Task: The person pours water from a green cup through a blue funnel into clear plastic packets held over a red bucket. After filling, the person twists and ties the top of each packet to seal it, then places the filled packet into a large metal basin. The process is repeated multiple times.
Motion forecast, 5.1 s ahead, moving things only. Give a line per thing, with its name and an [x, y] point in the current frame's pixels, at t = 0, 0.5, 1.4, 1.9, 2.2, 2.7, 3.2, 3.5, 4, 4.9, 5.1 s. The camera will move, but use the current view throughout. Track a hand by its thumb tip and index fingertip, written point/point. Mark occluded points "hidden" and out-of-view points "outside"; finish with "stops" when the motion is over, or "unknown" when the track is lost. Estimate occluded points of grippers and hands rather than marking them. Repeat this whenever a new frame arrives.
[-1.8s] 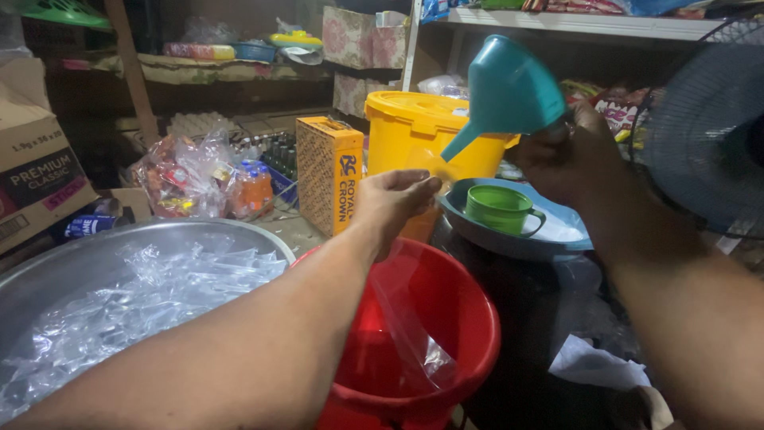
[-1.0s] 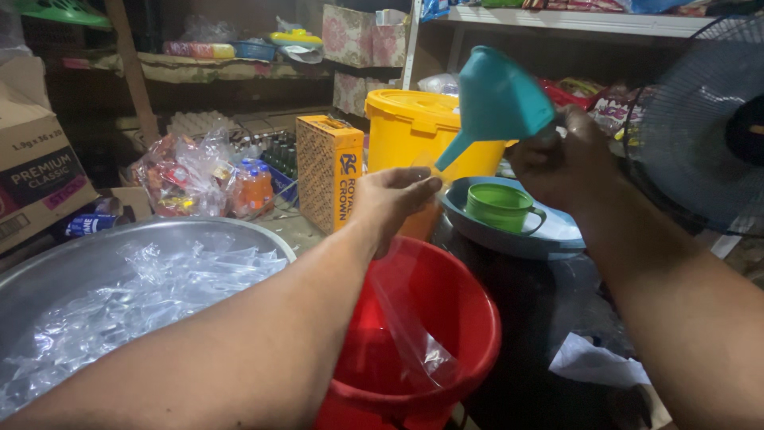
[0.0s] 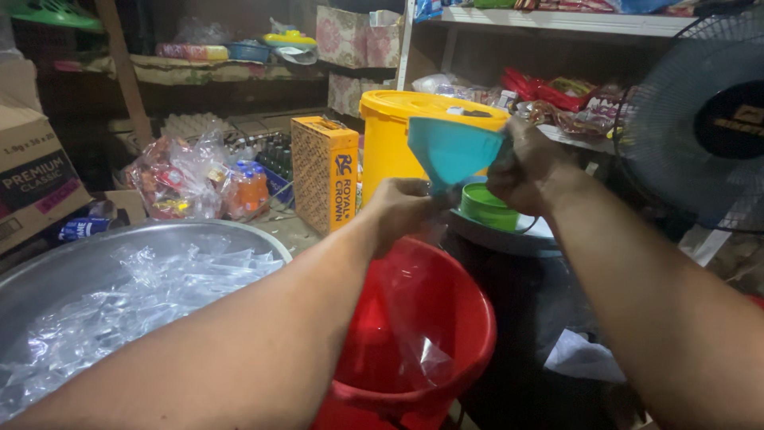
blue plastic funnel: [451, 152] [445, 153] [395, 142] [380, 149] [367, 158] [354, 179] [355, 180] [356, 181] [353, 163] [357, 148] [355, 148]
green plastic cup: [488, 208] [488, 208] [492, 208] [507, 142] [416, 231] [379, 342] [373, 365] [365, 386] [329, 344] [392, 253] [395, 248]
long clear plastic packet: [414, 299] [421, 302] [376, 227] [368, 230] [359, 238] [345, 253] [349, 250] [348, 250] [342, 247] [351, 240] [347, 242]
left hand: [455, 193]/[449, 200] [450, 192]/[446, 213] [385, 179]/[396, 181] [375, 184]/[386, 192] [364, 195]/[373, 204] [351, 214]/[358, 218] [350, 214]/[360, 217] [352, 215]/[361, 217] [350, 200]/[358, 205] [354, 185]/[362, 192] [353, 187]/[360, 191]
right hand: [503, 123]/[512, 139] [494, 122]/[506, 135] [524, 213]/[535, 218] [556, 144]/[544, 166] [463, 219]/[458, 224] [386, 335]/[386, 346] [364, 368]/[366, 381] [369, 370]/[373, 386] [370, 333]/[366, 352] [431, 256]/[425, 276] [435, 255]/[428, 272]

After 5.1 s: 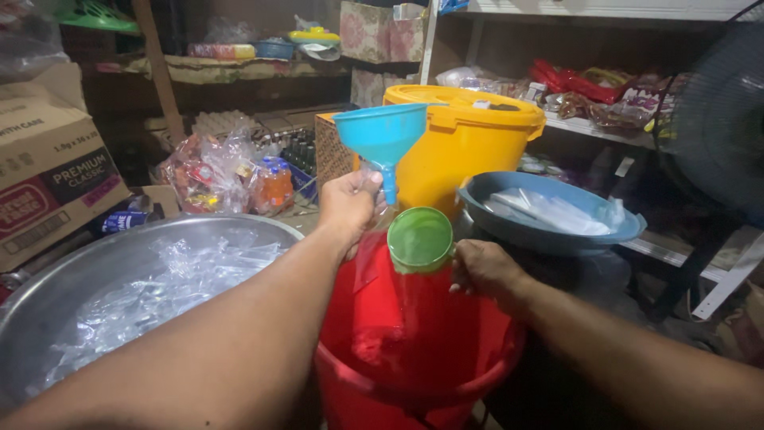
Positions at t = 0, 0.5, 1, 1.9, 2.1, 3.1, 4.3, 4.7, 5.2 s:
blue plastic funnel: [382, 137] [367, 147] [366, 140] [388, 153] [386, 156] [386, 140] [376, 154] [402, 196] [426, 194]
green plastic cup: [420, 240] [427, 218] [416, 236] [398, 355] [383, 362] [384, 298] [437, 212] [453, 155] [456, 128]
long clear plastic packet: [372, 233] [360, 245] [359, 243] [375, 245] [375, 248] [376, 234] [367, 252] [367, 267] [387, 262]
left hand: [379, 177]/[387, 182] [365, 185]/[374, 194] [364, 180]/[372, 186] [382, 190]/[389, 195] [381, 194]/[388, 197] [381, 179]/[389, 187] [370, 193]/[376, 205] [383, 228]/[390, 237] [407, 225]/[416, 235]
right hand: [462, 247]/[454, 265] [472, 211]/[468, 230] [450, 228]/[450, 246] [404, 345]/[403, 362] [390, 359]/[393, 376] [426, 297]/[427, 309] [480, 212]/[477, 226] [490, 160]/[485, 170] [503, 137]/[489, 153]

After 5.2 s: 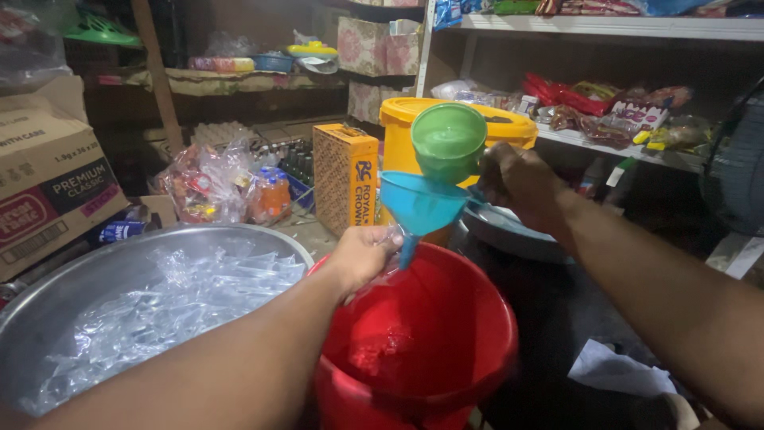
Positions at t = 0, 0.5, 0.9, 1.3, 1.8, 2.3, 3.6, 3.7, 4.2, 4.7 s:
blue plastic funnel: [420, 207] [426, 201] [423, 201] [423, 199] [423, 194] [423, 191] stops
green plastic cup: [449, 142] [451, 131] [447, 127] [444, 123] [445, 118] [444, 115] [444, 112] stops
long clear plastic packet: [382, 275] [386, 302] [384, 313] [388, 314] [390, 309] stops
left hand: [402, 237]/[411, 247] [404, 236]/[415, 240] [404, 235]/[416, 239] [407, 233]/[418, 239] [406, 228]/[418, 234] [407, 225]/[419, 234] [405, 223]/[418, 228] stops
right hand: [495, 151]/[481, 166] [496, 145]/[484, 160] [493, 144]/[481, 157] [491, 142]/[479, 156] [491, 136]/[479, 152] [494, 133]/[482, 148] [491, 133]/[478, 148] [491, 131]/[478, 148] stops

